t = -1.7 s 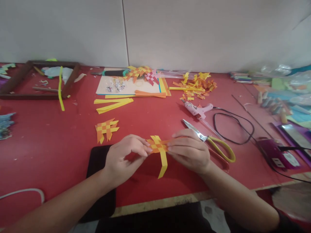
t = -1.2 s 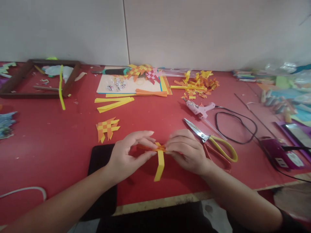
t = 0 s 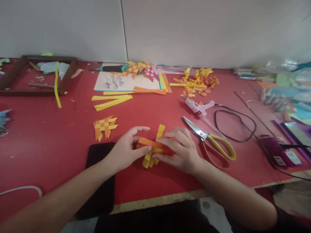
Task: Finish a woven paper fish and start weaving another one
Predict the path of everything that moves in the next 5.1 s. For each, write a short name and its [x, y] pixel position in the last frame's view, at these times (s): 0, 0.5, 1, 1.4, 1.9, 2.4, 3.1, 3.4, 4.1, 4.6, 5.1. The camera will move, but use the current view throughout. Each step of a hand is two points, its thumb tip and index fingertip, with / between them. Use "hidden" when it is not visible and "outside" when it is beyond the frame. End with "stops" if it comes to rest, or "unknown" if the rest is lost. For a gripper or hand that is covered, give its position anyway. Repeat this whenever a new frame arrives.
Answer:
yellow and orange woven paper strips: [154, 149] [154, 147] [149, 140] [149, 140] [146, 137] [146, 139] [146, 141] stops
pink hot glue gun: [198, 107] [198, 107] [198, 107] [198, 107] [235, 108] [177, 147] [177, 149] [178, 149] [180, 149] [180, 150] [190, 147]
left hand: [153, 146]/[149, 131] [152, 144]/[148, 130] [146, 137]/[142, 127] [144, 136]/[141, 126] [141, 133]/[137, 126] [142, 135]/[137, 128] [143, 139]/[139, 131] stops
right hand: [155, 153]/[158, 142] [159, 160]/[164, 148] [186, 121]/[185, 114] [209, 108]/[197, 104] [217, 112]/[213, 100] [185, 148]/[178, 149] [184, 149]/[183, 154] unknown

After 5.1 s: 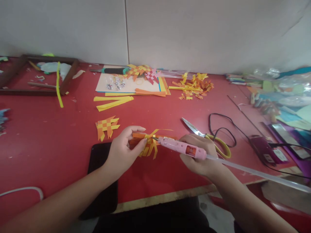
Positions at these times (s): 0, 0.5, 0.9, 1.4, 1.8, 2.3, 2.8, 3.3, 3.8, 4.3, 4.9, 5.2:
pink hot glue gun: [192, 144] [201, 141] [193, 120] stops
left hand: [146, 139]/[142, 132] [145, 137]/[141, 131] [144, 135]/[140, 128] [145, 133]/[140, 127] [147, 135]/[143, 127] [147, 132]/[140, 121] [152, 141]/[136, 120] [152, 141]/[137, 119] [152, 144]/[138, 118] [148, 135]/[142, 123] [149, 138]/[142, 126] [152, 144]/[144, 127]

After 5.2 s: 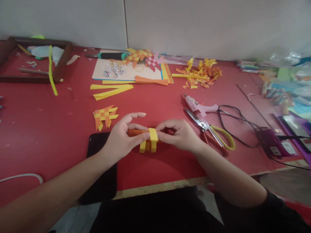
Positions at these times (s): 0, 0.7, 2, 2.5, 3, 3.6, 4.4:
yellow and orange woven paper strips: [151, 137] [151, 137] [150, 129] [151, 127] [149, 126] [151, 131] [150, 132]
pink hot glue gun: [199, 107] [199, 107] [199, 107] [195, 108] [201, 136] [182, 137] [184, 135]
left hand: [152, 134]/[144, 117] [151, 135]/[142, 119] [144, 122]/[141, 118] [145, 123]/[141, 116] [143, 122]/[139, 119] [149, 125]/[145, 119] [149, 126]/[145, 120]
right hand: [154, 133]/[154, 136] [155, 132]/[155, 134] [205, 106]/[197, 101] [208, 109]/[199, 103] [187, 133]/[184, 127] [182, 134]/[180, 133] [183, 133]/[184, 133]

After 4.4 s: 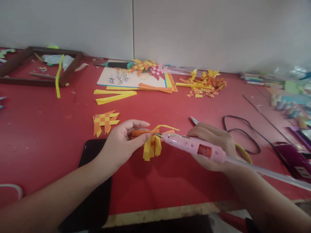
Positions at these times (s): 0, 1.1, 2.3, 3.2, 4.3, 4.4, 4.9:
yellow and orange woven paper strips: [153, 141] [153, 141] [159, 144] [161, 157] [162, 153] [161, 154] [161, 155]
pink hot glue gun: [193, 146] [194, 146] [181, 128] [185, 127] stops
left hand: [152, 133]/[148, 127] [152, 133]/[148, 129] [155, 139]/[152, 131] [161, 146]/[160, 137] [163, 147]/[161, 139] [164, 149]/[162, 144] [165, 149]/[162, 153]
right hand: [191, 143]/[191, 143] [192, 143]/[192, 144] [202, 130]/[185, 121] [170, 154]/[164, 155] [170, 148]/[169, 133] [169, 150]/[168, 135] [167, 153]/[165, 139]

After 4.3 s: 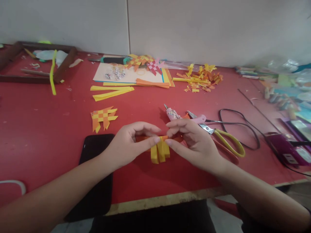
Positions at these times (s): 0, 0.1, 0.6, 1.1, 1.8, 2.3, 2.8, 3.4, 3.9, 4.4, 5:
left hand: [161, 139]/[159, 133] [162, 141]/[160, 137] [163, 142]/[160, 145] [163, 142]/[162, 142] [162, 138]/[158, 130] [159, 141]/[159, 124] [157, 147]/[163, 139] [157, 137]/[151, 135] [160, 142]/[156, 135] [162, 147]/[160, 135] [159, 140]/[156, 130]
right hand: [168, 141]/[166, 126] [167, 142]/[165, 128] [165, 145]/[163, 132] [166, 141]/[165, 130] [163, 146]/[162, 130] [164, 142]/[166, 125] [172, 145]/[171, 137] [177, 145]/[164, 137] [165, 140]/[166, 139] [164, 144]/[165, 139] [166, 142]/[168, 139]

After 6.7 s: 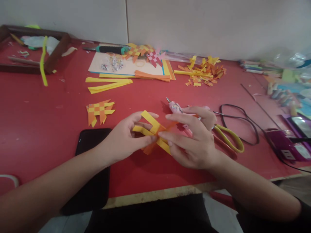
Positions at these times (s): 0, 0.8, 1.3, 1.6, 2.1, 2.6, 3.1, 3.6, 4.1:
yellow and orange woven paper strips: [155, 136] [162, 129] [161, 130] [161, 131] [160, 131] [160, 132] [158, 137] [157, 139] [156, 144]
left hand: [159, 137]/[157, 121] [159, 133]/[152, 111] [158, 133]/[152, 114] [159, 135]/[153, 115] [159, 133]/[153, 117] [159, 136]/[154, 119] [161, 141]/[159, 127] [160, 140]/[155, 135] [162, 137]/[154, 141]
right hand: [171, 139]/[162, 136] [168, 133]/[167, 133] [166, 132]/[168, 132] [166, 132]/[169, 132] [167, 132]/[168, 133] [167, 132]/[168, 134] [164, 136]/[166, 139] [164, 137]/[164, 141] [162, 141]/[163, 144]

